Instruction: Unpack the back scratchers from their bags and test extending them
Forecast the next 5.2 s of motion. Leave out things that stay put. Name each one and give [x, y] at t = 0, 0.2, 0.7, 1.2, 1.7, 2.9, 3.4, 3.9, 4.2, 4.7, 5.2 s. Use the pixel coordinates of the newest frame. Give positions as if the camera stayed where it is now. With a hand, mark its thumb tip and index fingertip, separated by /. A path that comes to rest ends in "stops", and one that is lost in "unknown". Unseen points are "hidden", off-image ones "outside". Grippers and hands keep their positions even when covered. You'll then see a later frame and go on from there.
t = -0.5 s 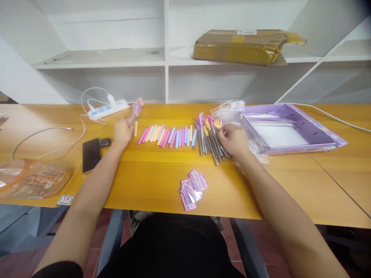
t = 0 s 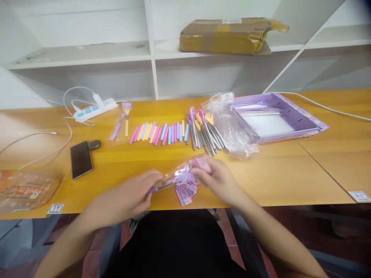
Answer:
purple back scratcher: [171, 178] [167, 187] [165, 192] [166, 192] [165, 192] [164, 170] [170, 169] [175, 175] [172, 174] [202, 210] [207, 208]
purple handle grip: hidden hidden hidden hidden hidden [149, 180] [155, 178] [160, 181] [157, 180] [175, 209] [145, 200]
clear plastic bag: [177, 175] [170, 187] [168, 189] [169, 190] [168, 189] [176, 159] [213, 115] [239, 84] [227, 104] hidden hidden
pink label card: [201, 164] [194, 169] [179, 181] [180, 181] [181, 180] hidden hidden hidden hidden hidden hidden
left hand: [152, 191]/[165, 181] [173, 196]/[174, 185] [174, 197]/[176, 178] [174, 198]/[179, 178] [173, 197]/[176, 177] [154, 181]/[154, 180] [154, 180]/[148, 189] [155, 182]/[152, 190] [153, 180]/[149, 189] [172, 214]/[169, 210] [146, 205]/[143, 202]
right hand: [189, 167]/[189, 163] [176, 185]/[175, 186] [189, 180]/[181, 181] [188, 176]/[186, 174] [194, 175]/[186, 175] [200, 147]/[194, 151] unknown

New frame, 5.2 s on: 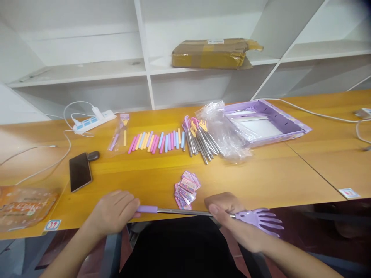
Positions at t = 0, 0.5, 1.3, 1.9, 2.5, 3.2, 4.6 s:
purple back scratcher: [206, 214] [225, 211] [266, 237] [302, 180] [212, 140] [214, 152] [214, 152]
purple handle grip: [146, 209] [176, 210] [179, 228] [120, 161] [145, 141] [162, 128] [162, 128]
yellow back scratcher: [125, 130] [125, 130] [125, 130] [125, 130] [123, 128] [120, 124] [142, 194]
yellow handle grip: [125, 138] [125, 138] [125, 138] [125, 138] hidden hidden [122, 197]
clear plastic bag: [125, 134] [125, 134] [125, 134] [125, 134] [123, 128] [121, 120] [139, 194]
pink label card: hidden hidden hidden hidden hidden [125, 106] [180, 187]
left hand: [146, 214]/[143, 211] [171, 214]/[163, 211] [174, 234]/[164, 227] [121, 164]/[116, 173] [135, 130]/[134, 125] [120, 133]/[117, 126] [170, 193]/[172, 189]
right hand: [204, 205]/[223, 219] [190, 205]/[189, 219] [191, 232]/[213, 234] [266, 166]/[277, 187] [209, 141]/[209, 137] [223, 133]/[217, 135] [190, 183]/[182, 182]

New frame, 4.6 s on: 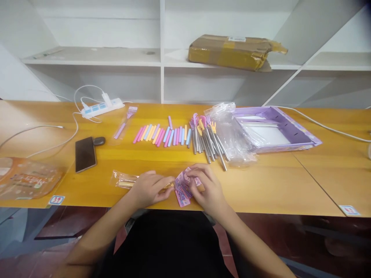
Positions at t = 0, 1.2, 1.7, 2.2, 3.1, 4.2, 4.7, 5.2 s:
yellow back scratcher: [145, 183] [161, 183] [143, 202] [147, 190] [153, 171] [194, 220] [210, 206] [230, 121]
yellow handle grip: [126, 183] [146, 178] [139, 192] [140, 186] [141, 177] [168, 214] [145, 201] [124, 131]
clear plastic bag: [142, 182] [162, 184] [161, 223] [154, 201] [233, 119] hidden hidden hidden
pink label card: [182, 181] [187, 190] hidden hidden hidden hidden hidden hidden
left hand: [172, 186]/[174, 182] [146, 180]/[150, 175] [147, 183]/[149, 186] unknown
right hand: [192, 179]/[185, 177] [188, 180]/[185, 184] [162, 225]/[164, 204] [158, 182]/[155, 185] [239, 115]/[234, 114] [172, 215]/[188, 225] [204, 200]/[218, 215] [225, 125]/[235, 131]

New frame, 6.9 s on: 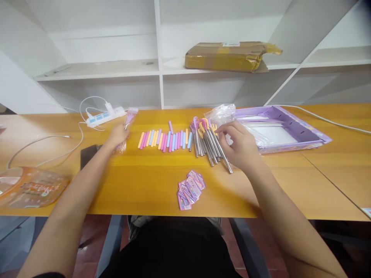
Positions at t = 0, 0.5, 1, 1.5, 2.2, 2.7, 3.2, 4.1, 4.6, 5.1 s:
purple back scratcher: [126, 127] [166, 194] [157, 192] [157, 192] [158, 192] [156, 193] [153, 191] [168, 187] [172, 188] [173, 184]
purple handle grip: [121, 145] [126, 162] [136, 190] [136, 188] [139, 187] [138, 186] [134, 187] [158, 188] [157, 190] [158, 186]
clear plastic bag: [126, 127] [171, 193] [156, 192] [157, 191] [159, 191] [158, 191] [158, 191] [228, 180] [257, 89] hidden
pink label card: [133, 112] [196, 186] [187, 188] [185, 187] [186, 189] [187, 193] [192, 184] hidden hidden hidden
left hand: [130, 129]/[131, 127] [162, 201]/[172, 192] [178, 198]/[180, 186] [174, 201]/[182, 195] [175, 203]/[183, 198] [173, 203]/[176, 199] [173, 198]/[167, 183] [160, 188]/[162, 188] [163, 192]/[163, 187] [161, 188]/[163, 187]
right hand: [222, 133]/[215, 133] [186, 192]/[187, 190] [184, 191]/[184, 181] [191, 189]/[184, 187] [194, 186]/[186, 186] [195, 187]/[194, 190] [190, 190]/[187, 174] [209, 185]/[208, 181] [255, 105]/[252, 107] [220, 139]/[224, 139]

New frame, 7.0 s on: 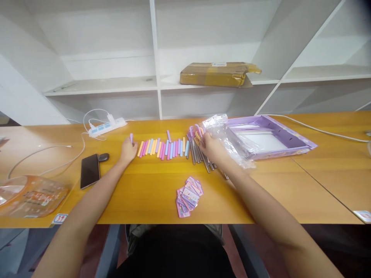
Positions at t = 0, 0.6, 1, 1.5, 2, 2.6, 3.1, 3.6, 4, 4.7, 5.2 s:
purple back scratcher: [200, 140] [188, 148] [187, 147] [187, 147] [187, 147] [187, 147] [187, 147] [187, 147] [187, 148] [216, 135] [229, 218]
purple handle grip: [132, 139] [139, 142] [139, 144] [139, 145] [140, 145] [140, 145] [140, 145] [141, 144] [141, 145] [165, 193] [171, 203]
left hand: [137, 140]/[136, 139] [141, 144]/[140, 138] [136, 146]/[139, 143] [137, 147]/[141, 142] [138, 147]/[141, 142] [137, 147]/[141, 142] [138, 147]/[140, 142] [141, 146]/[140, 147] [139, 148]/[138, 149] [159, 195]/[160, 195] [167, 205]/[173, 203]
right hand: [202, 142]/[202, 141] [195, 146]/[195, 145] [216, 139]/[216, 137] [214, 142]/[211, 142] [213, 142]/[211, 142] [213, 142]/[210, 142] [213, 142]/[211, 142] [211, 141]/[209, 141] [192, 156]/[197, 154] [217, 155]/[213, 168] [198, 201]/[191, 207]

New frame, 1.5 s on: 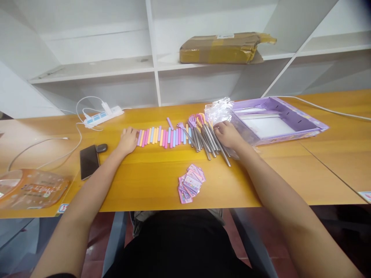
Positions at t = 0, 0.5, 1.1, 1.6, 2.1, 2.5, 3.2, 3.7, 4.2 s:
purple back scratcher: [187, 135] [187, 135] [187, 135] [187, 135] [187, 135] [188, 136] [220, 119] [232, 205] [223, 209]
purple handle grip: [137, 135] [138, 135] [138, 135] [138, 135] [139, 134] [139, 135] [166, 182] [172, 191] [173, 192]
left hand: [135, 137]/[139, 132] [136, 137]/[139, 132] [136, 137]/[139, 132] [136, 137]/[138, 132] [140, 136]/[138, 137] [137, 138]/[136, 139] [159, 185]/[160, 185] [169, 193]/[174, 191] [169, 195]/[174, 192]
right hand: [216, 129]/[213, 129] [215, 129]/[212, 129] [215, 129]/[212, 129] [215, 129]/[212, 129] [213, 128]/[211, 128] [192, 144]/[198, 142] [221, 142]/[216, 156] [200, 189]/[193, 195] [194, 198]/[195, 197]

